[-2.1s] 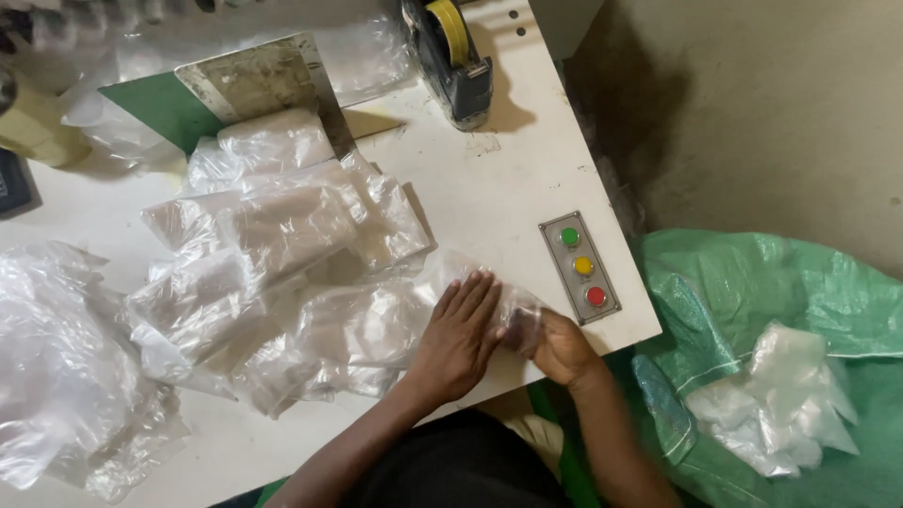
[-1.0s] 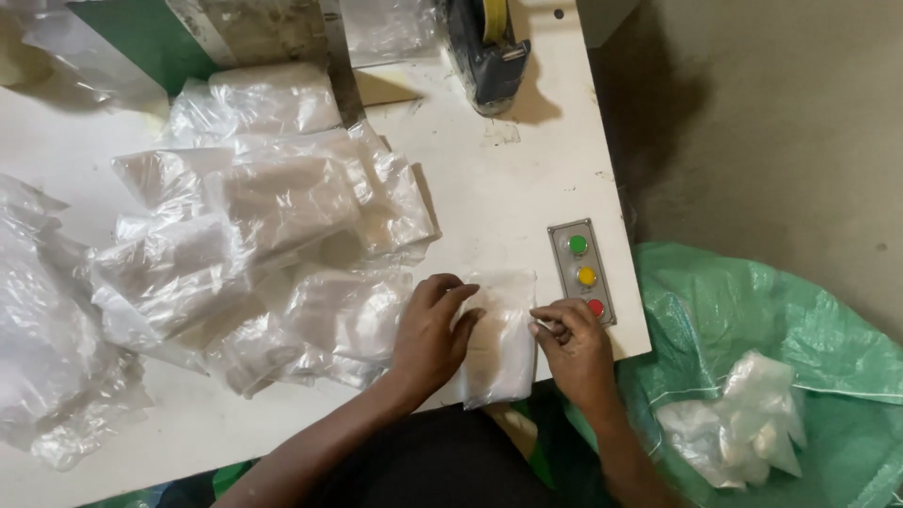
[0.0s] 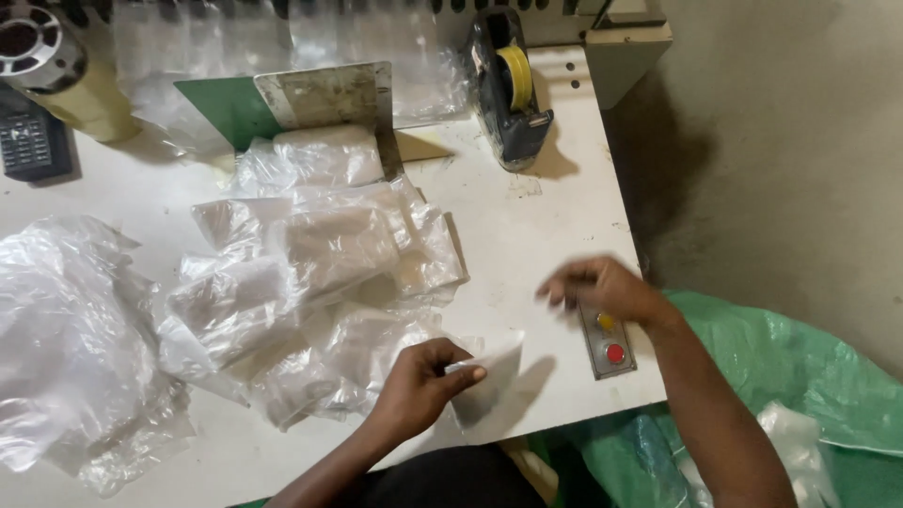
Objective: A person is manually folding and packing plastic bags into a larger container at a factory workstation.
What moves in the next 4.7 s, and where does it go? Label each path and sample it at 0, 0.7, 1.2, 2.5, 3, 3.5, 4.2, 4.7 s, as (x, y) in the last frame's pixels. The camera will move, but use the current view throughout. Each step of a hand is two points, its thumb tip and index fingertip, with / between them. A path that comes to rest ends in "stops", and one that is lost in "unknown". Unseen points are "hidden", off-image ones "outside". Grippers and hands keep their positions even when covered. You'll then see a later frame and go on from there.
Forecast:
small clear packet of folded bags: (484, 381) (405, 328) (443, 312) (540, 230) stops
clear packet of folded bags: (374, 343) (374, 343) (374, 343) (477, 382) (480, 398) (470, 407) (393, 349) (407, 335)
left hand: (482, 372)/(471, 380) (408, 336)/(404, 341) (457, 337)/(464, 345) (451, 344)/(444, 323) (477, 369)/(472, 354) (476, 390)/(463, 354) (371, 372)/(360, 361) (419, 359)/(434, 347)
right hand: (558, 293)/(544, 294) (540, 140)/(542, 154) (518, 243)/(521, 254) (504, 387)/(511, 362) (495, 371)/(488, 354) (480, 390)/(494, 400) (531, 94)/(529, 109) (479, 286)/(480, 298)

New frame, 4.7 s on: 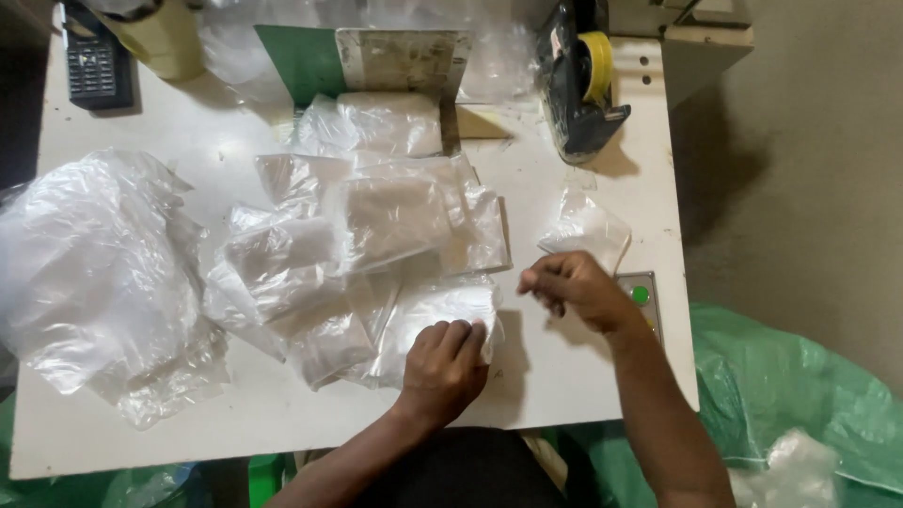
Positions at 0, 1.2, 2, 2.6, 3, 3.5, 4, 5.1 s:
clear packet of folded bags: (449, 313) (440, 180) stops
stack of translucent plastic bags: hidden hidden (280, 8) (79, 199) (461, 374) (473, 450) (438, 504) (460, 412)
stack of translucent plastic bags: hidden hidden (450, 51) (535, 214) (545, 239) stops
left hand: (462, 339)/(480, 329) (226, 249)/(208, 217) (302, 23)/(274, 44) (152, 246)/(31, 169) (455, 342)/(479, 305) (430, 504)/outside (404, 479)/(403, 430) (312, 360)/(309, 336)
right hand: (527, 274)/(524, 286) (454, 222)/(481, 123) (477, 85)/(479, 71) (542, 309)/(523, 243) (477, 354)/(461, 317) (515, 493)/(512, 448) outside/(421, 504) (460, 426)/(456, 389)

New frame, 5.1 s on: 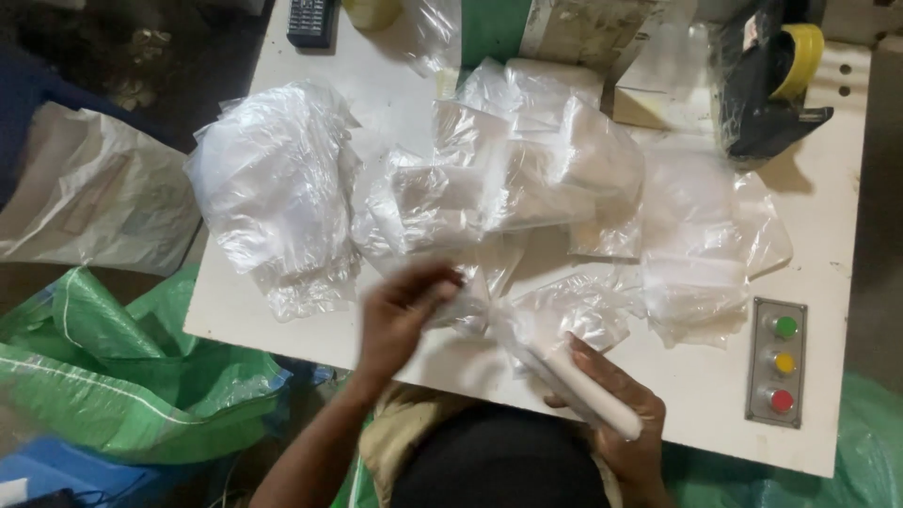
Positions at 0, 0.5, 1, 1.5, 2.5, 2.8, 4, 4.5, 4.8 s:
stack of translucent plastic bags: (576, 381) (610, 374) (686, 379) (605, 362) (621, 362) (631, 331) (581, 316) (565, 308) (565, 308)
stack of translucent plastic bags: (691, 243) (691, 243) (691, 243) (691, 243) (691, 243) (691, 243) (691, 243) (686, 238) (691, 411)
single clear wrapper bag: hidden hidden (565, 320) (541, 351) (592, 336) (608, 328) (605, 329) (587, 327) (587, 327)
left hand: (448, 292)/(449, 270) (262, 216)/(262, 218) (530, 287)/(566, 315) (510, 349)/(508, 353) (561, 324)/(566, 332) (579, 332)/(611, 314) (597, 353)/(604, 306) (523, 328)/(526, 316) (639, 393)/(620, 322)
right hand: (573, 395)/(576, 358) (608, 383)/(611, 356) (702, 400)/(711, 369) (624, 400)/(609, 348) (635, 384)/(644, 365) (616, 344)/(619, 317) (737, 249)/(731, 232) (672, 219)/(709, 189) (705, 415)/(713, 380)

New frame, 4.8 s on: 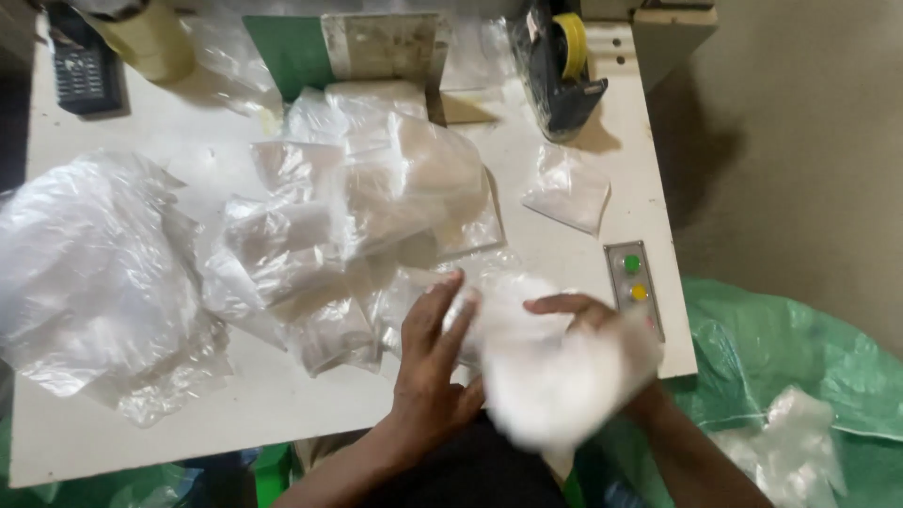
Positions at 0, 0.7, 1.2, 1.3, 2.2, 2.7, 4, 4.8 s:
stack of translucent plastic bags: (557, 370) (461, 452) (466, 486) (463, 476) (469, 381) (496, 371) (515, 355) (478, 398)
single clear wrapper bag: hidden hidden hidden hidden hidden hidden (418, 328) (440, 380)
left hand: (512, 370)/(474, 313) (435, 466)/(458, 472) (473, 472)/(512, 424) (441, 426)/(506, 415) (372, 348)/(374, 342) (57, 329)/(54, 338) (372, 342)/(366, 344) (439, 357)/(424, 339)
right hand: (569, 368)/(569, 335) (478, 455)/(441, 437) outside/(457, 448) outside/(457, 446) (464, 415)/(468, 363) (495, 388)/(499, 336) (505, 377)/(509, 326) (475, 404)/(462, 376)

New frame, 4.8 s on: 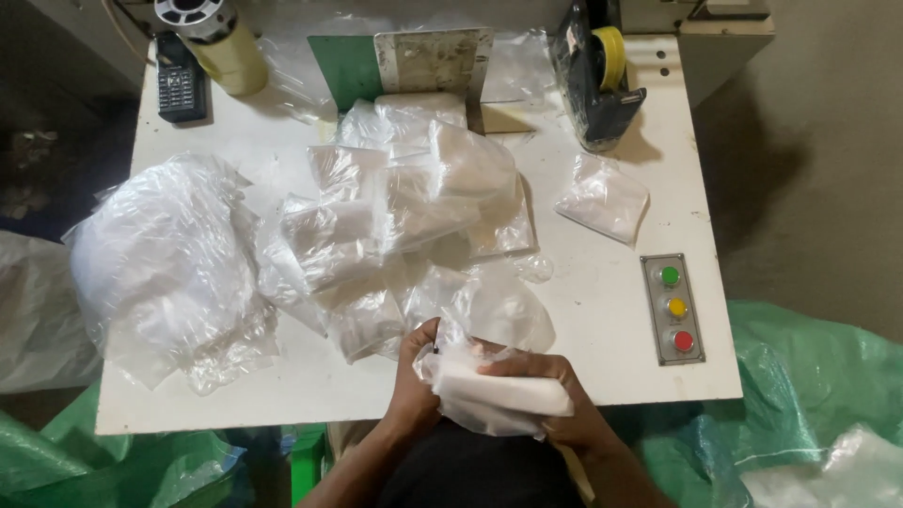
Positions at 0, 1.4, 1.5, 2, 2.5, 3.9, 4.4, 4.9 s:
stack of translucent plastic bags: (501, 392) (518, 334) (510, 339) (540, 372) (532, 434) (577, 345) (561, 310) (545, 335)
single clear wrapper bag: (466, 374) (505, 343) (504, 351) (537, 372) hidden (572, 340) (561, 308) (545, 335)
left hand: (466, 354)/(453, 336) (497, 366)/(511, 339) (486, 363)/(494, 331) (528, 370)/(538, 356) (540, 411)/(571, 396) (558, 312)/(557, 323) (527, 304)/(536, 284) (537, 312)/(539, 302)
right hand: (496, 397)/(485, 370) (515, 352)/(519, 332) (512, 351)/(519, 333) (523, 364)/(531, 337) (535, 381)/(536, 372) (605, 350)/(582, 337) (510, 341)/(526, 290) (561, 319)/(562, 296)

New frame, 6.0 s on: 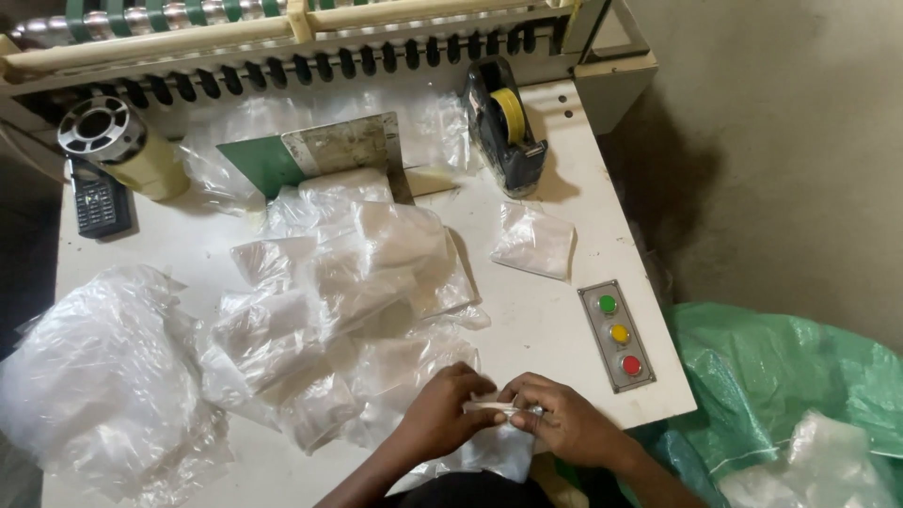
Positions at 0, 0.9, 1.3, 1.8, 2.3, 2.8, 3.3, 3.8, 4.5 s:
stack of translucent plastic bags: (494, 435) (474, 414) (456, 399) (428, 397) (381, 411) (464, 343) (514, 363) (539, 210) hidden
single clear wrapper bag: (494, 435) (474, 414) (456, 399) (428, 397) (381, 411) (464, 343) (514, 363) (539, 210) hidden
left hand: (504, 415)/(490, 392) (464, 390)/(458, 398) (434, 383)/(431, 394) (399, 388)/(400, 395) (360, 408)/(365, 413) (475, 362)/(468, 368) (500, 353)/(504, 357) (456, 454)/(454, 428) (477, 410)/(476, 407)
right hand: (509, 411)/(515, 422) (497, 422)/(486, 396) (510, 386)/(513, 400) (637, 163)/(620, 163) (517, 122)/(520, 136) (532, 267)/(536, 279) (510, 372)/(511, 331) (548, 256)/(542, 221) outside

